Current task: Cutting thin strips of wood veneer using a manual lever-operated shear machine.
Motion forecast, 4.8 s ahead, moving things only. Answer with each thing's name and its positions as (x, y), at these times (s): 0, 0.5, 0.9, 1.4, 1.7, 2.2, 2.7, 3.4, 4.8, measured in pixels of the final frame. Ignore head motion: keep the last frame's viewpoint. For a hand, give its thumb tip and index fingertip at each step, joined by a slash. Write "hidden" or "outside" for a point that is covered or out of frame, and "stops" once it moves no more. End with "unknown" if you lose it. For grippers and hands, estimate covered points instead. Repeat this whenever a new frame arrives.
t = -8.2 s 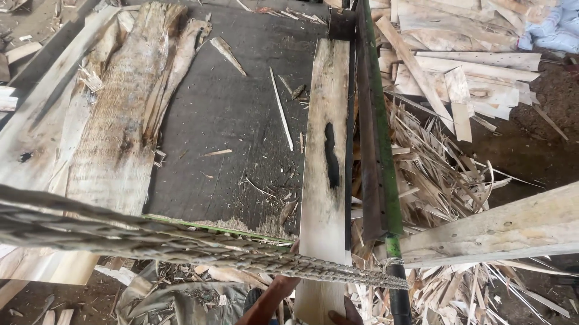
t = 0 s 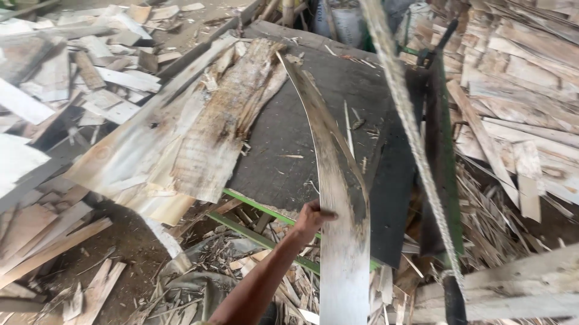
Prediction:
long veneer strip with elongated hole: (340, 194) (233, 147) (114, 145) outside outside outside outside outside hidden
rough-grained veneer sheet with dark knot: (222, 122) (222, 122) (222, 122) (222, 122) (222, 122) (222, 122) (183, 90) (207, 97) (301, 147)
left hand: (332, 214)/(332, 209) (225, 188)/(229, 184) (90, 158)/(97, 156) (115, 210)/(118, 209) (132, 206)/(135, 205) (171, 188)/(162, 174) (186, 182)/(178, 174) (204, 150)/(212, 158) (278, 215)/(285, 210)

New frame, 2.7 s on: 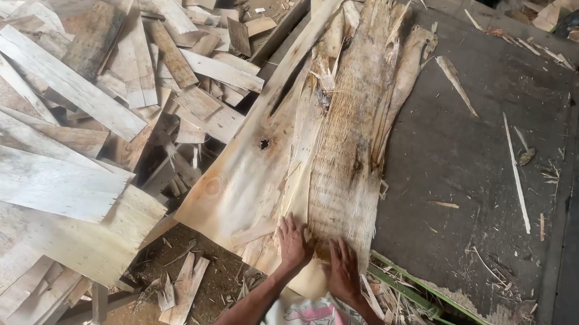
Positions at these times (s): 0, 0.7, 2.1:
rough-grained veneer sheet with dark knot: (353, 144) (391, 165) (522, 273)
left hand: (317, 240)/(304, 224) (369, 231)/(364, 228) outside/(449, 307)
right hand: (321, 268)/(332, 238) (391, 259)/(399, 243) outside

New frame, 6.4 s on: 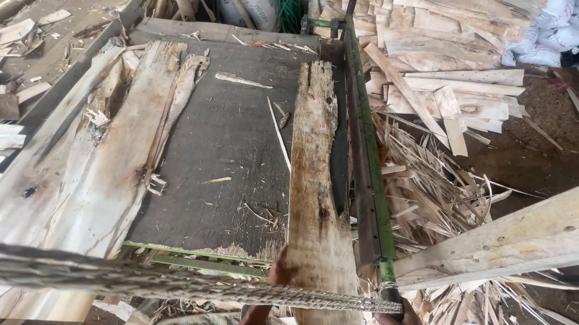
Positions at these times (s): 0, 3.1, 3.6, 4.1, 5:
rough-grained veneer sheet with dark knot: (317, 194) (259, 201) (186, 227) (214, 196) (243, 187)
left hand: (298, 270)/(287, 244) (246, 260)/(261, 263) (142, 281)/(157, 269) (183, 208)/(176, 208) (245, 197)/(239, 195)

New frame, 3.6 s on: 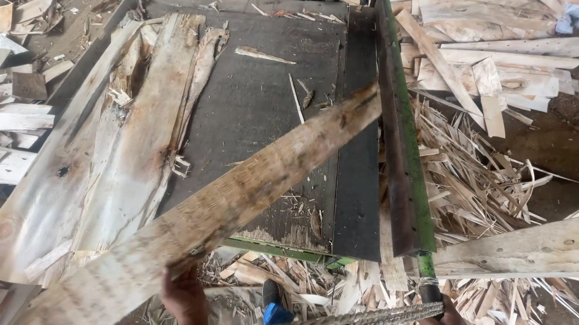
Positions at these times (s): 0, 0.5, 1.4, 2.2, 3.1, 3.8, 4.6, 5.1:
rough-grained veneer sheet with dark knot: (213, 212) (239, 181) (265, 170) (297, 170) (316, 167) (329, 187) (272, 194) (223, 196)
left hand: (174, 264)/(186, 253) (208, 193)/(202, 193) (268, 181)/(261, 179) (281, 181)/(279, 178) (304, 257)/(307, 243) (308, 261)/(295, 244) (252, 243)/(265, 247) (180, 230)/(187, 231)

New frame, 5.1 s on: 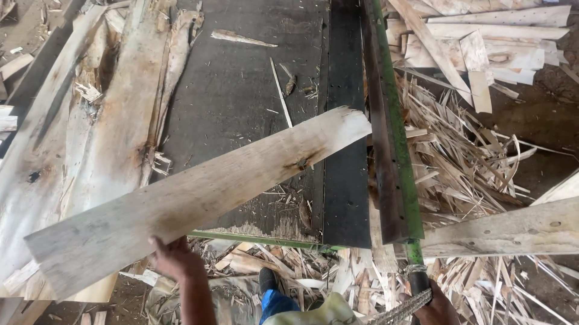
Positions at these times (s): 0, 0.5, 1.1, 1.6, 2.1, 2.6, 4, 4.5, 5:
rough-grained veneer sheet with dark knot: (204, 194) (198, 165) (215, 142) (216, 145) (277, 156) (301, 181) (207, 204) outside outside
green shear blade lever with black handle: (391, 140) (387, 138) (391, 133) (381, 145) (385, 142) (387, 148) (354, 163) hidden hidden
left hand: (159, 233)/(169, 232) (206, 171)/(199, 174) (245, 153)/(236, 153) (242, 153)/(236, 155) (251, 150)/(252, 147) (293, 262)/(288, 258) (240, 288)/(234, 270) outside/(91, 312) outside
right hand: (403, 293)/(413, 281) (403, 294)/(411, 282) (428, 284)/(428, 276) (388, 288)/(400, 275) (404, 291)/(410, 279) (407, 288)/(412, 280) unknown

